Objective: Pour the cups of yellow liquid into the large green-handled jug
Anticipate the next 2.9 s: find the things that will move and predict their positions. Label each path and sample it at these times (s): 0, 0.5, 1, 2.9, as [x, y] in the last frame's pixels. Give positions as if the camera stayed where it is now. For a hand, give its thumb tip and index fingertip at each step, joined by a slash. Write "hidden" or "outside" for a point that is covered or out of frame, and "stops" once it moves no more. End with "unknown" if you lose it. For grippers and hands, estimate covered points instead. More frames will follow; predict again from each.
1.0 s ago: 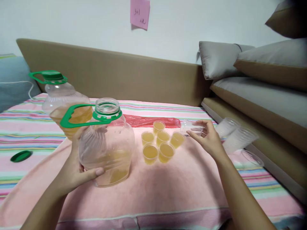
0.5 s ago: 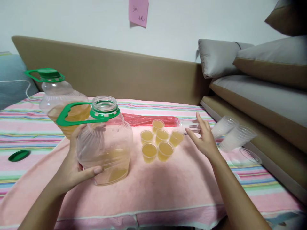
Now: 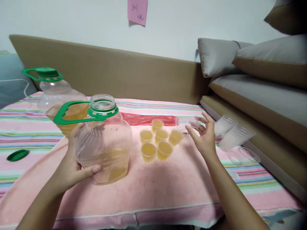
left hand: [103, 163]/[86, 120] [105, 163]/[86, 122] [104, 163]/[89, 125] [103, 162]/[90, 127]
right hand: [187, 127]/[200, 112] [184, 129]/[193, 116] stops

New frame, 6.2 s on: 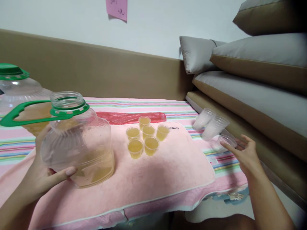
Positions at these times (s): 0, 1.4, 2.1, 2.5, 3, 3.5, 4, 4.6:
large open jug with green handle: [78, 144] [75, 147] [80, 150] [83, 153] stops
small clear plastic cup: [162, 133] [162, 133] [163, 119] [137, 105] [94, 103] [89, 106] [81, 104] [72, 99]
left hand: [81, 159]/[67, 124] [75, 166]/[59, 130] [77, 169]/[61, 128] [79, 170]/[60, 127] [82, 174]/[64, 126] stops
right hand: [220, 144]/[241, 137] [159, 134]/[162, 127] [160, 116]/[163, 110] [135, 99]/[137, 93] [87, 98]/[94, 89] [81, 105]/[89, 90] [73, 106]/[82, 89] [69, 109]/[71, 88]

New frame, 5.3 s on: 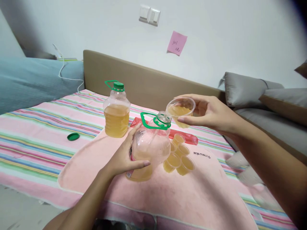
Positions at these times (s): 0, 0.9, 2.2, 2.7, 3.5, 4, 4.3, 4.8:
small clear plastic cup: [181, 112] [181, 108] [181, 106] [179, 104] [171, 108] [169, 109] [168, 110] [181, 103]
right hand: [178, 124]/[172, 106] [179, 125]/[170, 105] [175, 120]/[166, 105] [173, 122]/[167, 108] [168, 110]/[153, 105] [167, 108]/[150, 106] [168, 108]/[149, 109] [178, 117]/[167, 94]

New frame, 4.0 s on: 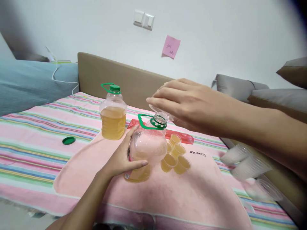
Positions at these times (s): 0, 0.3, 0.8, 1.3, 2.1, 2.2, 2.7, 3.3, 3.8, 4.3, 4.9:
large open jug with green handle: [147, 148] [147, 148] [148, 148] [149, 147] [145, 144] [145, 143] [144, 143] stops
small clear plastic cup: [164, 111] [163, 111] [175, 105] [196, 117] [206, 149] [205, 150] [199, 154] stops
left hand: [148, 162]/[138, 126] [148, 162]/[138, 125] [148, 162]/[138, 125] [148, 160]/[138, 125] [147, 158]/[135, 125] [146, 158]/[135, 125] [147, 157]/[134, 125] [145, 158]/[134, 127] [143, 158]/[134, 128] stops
right hand: [162, 110]/[146, 108] [163, 109]/[145, 111] [173, 118]/[162, 96] [192, 115]/[193, 107] [207, 156]/[213, 149] [206, 156]/[210, 147] [200, 157]/[207, 148] [198, 158]/[210, 142] [197, 159]/[208, 144] stops

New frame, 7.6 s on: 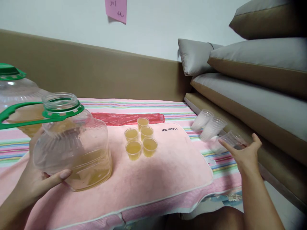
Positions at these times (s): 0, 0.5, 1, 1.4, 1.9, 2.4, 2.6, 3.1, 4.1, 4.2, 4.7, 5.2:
large open jug with green handle: [72, 146] [74, 147] [75, 147] [76, 147] [76, 148] [77, 148] [77, 148] [77, 148] [80, 149] [81, 150] [83, 153] [81, 153]
small clear plastic cup: [150, 148] [150, 148] [150, 148] [150, 148] [150, 148] [150, 149] [152, 149] [156, 151] [160, 137] [157, 130] [107, 103] [89, 108]

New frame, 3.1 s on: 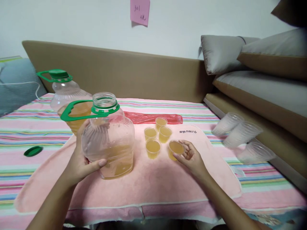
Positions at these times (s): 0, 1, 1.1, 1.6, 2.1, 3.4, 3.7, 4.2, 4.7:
large open jug with green handle: [108, 139] [111, 141] [112, 141] [114, 144] stops
small clear plastic cup: [176, 151] [183, 136] [182, 129] [150, 101] [139, 104] [135, 95] [135, 93] [133, 91] [133, 89]
left hand: [109, 156]/[96, 124] [110, 157]/[96, 119] [110, 158]/[96, 120] [111, 162]/[95, 120] stops
right hand: [173, 154]/[179, 142] [180, 138]/[181, 125] [179, 129]/[180, 118] [140, 94]/[142, 85] [119, 103]/[126, 88] [115, 109]/[114, 85] [119, 112]/[113, 83] [117, 113]/[108, 83] [118, 112]/[107, 87]

